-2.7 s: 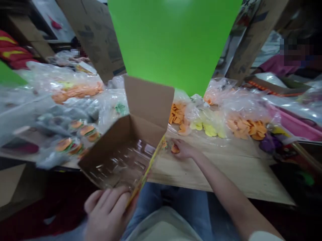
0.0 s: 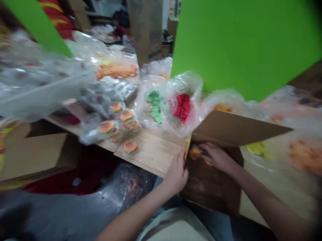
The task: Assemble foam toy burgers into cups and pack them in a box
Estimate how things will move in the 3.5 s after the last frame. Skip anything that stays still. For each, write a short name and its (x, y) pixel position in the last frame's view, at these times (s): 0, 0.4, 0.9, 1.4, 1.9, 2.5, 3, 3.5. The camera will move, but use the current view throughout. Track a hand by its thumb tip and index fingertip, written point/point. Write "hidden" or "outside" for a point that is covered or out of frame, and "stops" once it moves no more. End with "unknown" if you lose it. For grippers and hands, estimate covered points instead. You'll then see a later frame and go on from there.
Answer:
toy burger in clear cup: (127, 116) (127, 116) (107, 118) (65, 120) (197, 170) stops
toy burger in clear cup: (130, 123) (130, 123) (128, 124) (126, 124) (227, 161) (214, 177) stops
toy burger in clear cup: (107, 127) (107, 127) (107, 127) (107, 127) (107, 127) (107, 127) (107, 128) (105, 145)
toy burger in clear cup: (130, 147) (130, 147) (130, 147) (130, 147) (130, 147) (130, 147) (129, 149) (129, 162)
left hand: (186, 171)/(187, 152) (186, 167)/(185, 151) (132, 122)/(131, 109) (14, 116)/(75, 107) (190, 180)/(195, 151) (190, 169)/(197, 150) (111, 138)/(108, 121) (120, 159)/(102, 130)
right hand: (202, 156)/(197, 149) (207, 156)/(199, 150) (145, 120)/(141, 113) (128, 130)/(129, 118) (227, 171)/(227, 148) (225, 181)/(218, 165) (129, 161)/(124, 142) (125, 173)/(128, 160)

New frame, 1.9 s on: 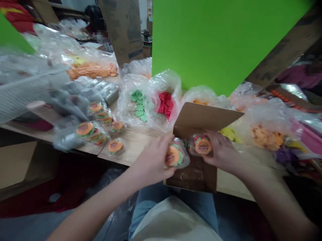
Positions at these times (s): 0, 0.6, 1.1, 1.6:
toy burger in clear cup: (202, 145) (196, 163) stops
toy burger in clear cup: (85, 129) (85, 129) (86, 130) (81, 144)
toy burger in clear cup: (115, 147) (115, 147) (113, 150) (114, 163)
left hand: (171, 165)/(173, 139) (172, 157)/(177, 139) (91, 140)/(86, 122) (101, 155)/(78, 129)
right hand: (202, 154)/(201, 135) (204, 164)/(198, 151) (113, 160)/(107, 142) (111, 173)/(113, 160)

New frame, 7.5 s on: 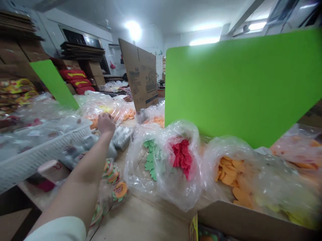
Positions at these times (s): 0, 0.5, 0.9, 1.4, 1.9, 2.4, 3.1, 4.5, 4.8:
clear plastic tray: (108, 110) (132, 196) hidden outside outside hidden outside outside outside
left hand: (116, 116)/(112, 119) outside unknown

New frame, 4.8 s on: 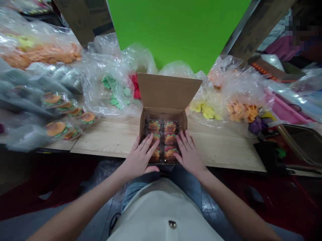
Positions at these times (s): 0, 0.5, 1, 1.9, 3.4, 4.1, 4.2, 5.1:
clear plastic tray: (163, 139) (164, 141) (161, 137) (158, 137) (156, 143) stops
toy burger in clear cup: (88, 118) (88, 118) (88, 118) (88, 118) (88, 118) (83, 122) (96, 120) (167, 122)
toy burger in clear cup: (52, 99) (52, 99) (52, 99) (52, 99) (52, 99) hidden hidden (150, 120)
toy burger in clear cup: (56, 129) (56, 129) (56, 129) (56, 129) (48, 128) (50, 131) stops
left hand: (159, 169)/(159, 143) (159, 172)/(154, 152) (153, 165)/(154, 150) (145, 163)/(152, 151) (52, 124)/(29, 113) unknown
right hand: (174, 152)/(176, 137) (158, 134)/(156, 123) (151, 130)/(148, 119) (172, 162)/(166, 149) (85, 128)/(78, 123) (90, 129)/(71, 103) (101, 126)/(84, 100) (167, 127)/(165, 113)

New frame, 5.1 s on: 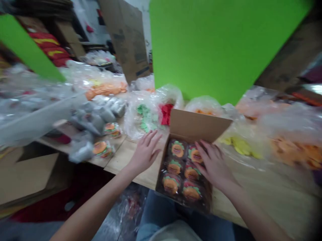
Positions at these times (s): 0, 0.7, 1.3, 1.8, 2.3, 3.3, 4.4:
toy burger in clear cup: (111, 128) (94, 104) (41, 150) outside (87, 162) (176, 162) (176, 162)
toy burger in clear cup: (116, 134) (116, 134) (116, 134) (101, 143) (125, 130) (198, 172) (198, 169)
toy burger in clear cup: (100, 147) (100, 147) (100, 147) (100, 147) (100, 147) (100, 147) (42, 202)
left hand: (156, 147)/(158, 133) (91, 105)/(87, 98) outside/(39, 134) outside (87, 170)/(85, 150) (169, 172)/(171, 153) (17, 208)/(59, 186)
right hand: (197, 162)/(196, 146) (122, 140)/(115, 132) (114, 137)/(114, 135) (91, 143)/(98, 142) (116, 130)/(119, 123) (207, 172)/(201, 161) (99, 164)/(97, 147)

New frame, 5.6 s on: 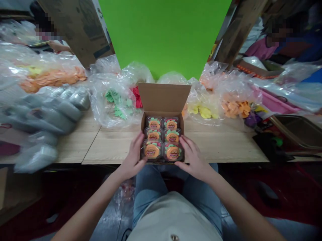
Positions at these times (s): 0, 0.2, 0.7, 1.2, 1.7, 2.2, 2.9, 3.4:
open cardboard box: (163, 127) (164, 127) (163, 127) (163, 126) (164, 122) stops
toy burger in clear cup: (151, 151) (154, 147) (154, 147) (154, 147) (154, 147) (154, 147) (155, 140) (154, 141)
left hand: (147, 157)/(145, 136) (141, 158)/(140, 145) (144, 159)/(145, 147) (142, 164)/(147, 158) (144, 158)/(147, 153) (145, 156)/(150, 151) (151, 151)/(154, 142) (150, 154)/(153, 144)
right hand: (179, 161)/(181, 139) (191, 149)/(188, 140) (185, 150)/(180, 146) (182, 166)/(179, 162) (180, 159)/(178, 157) (180, 154)/(178, 152) (186, 156)/(181, 152) (183, 156)/(180, 152)

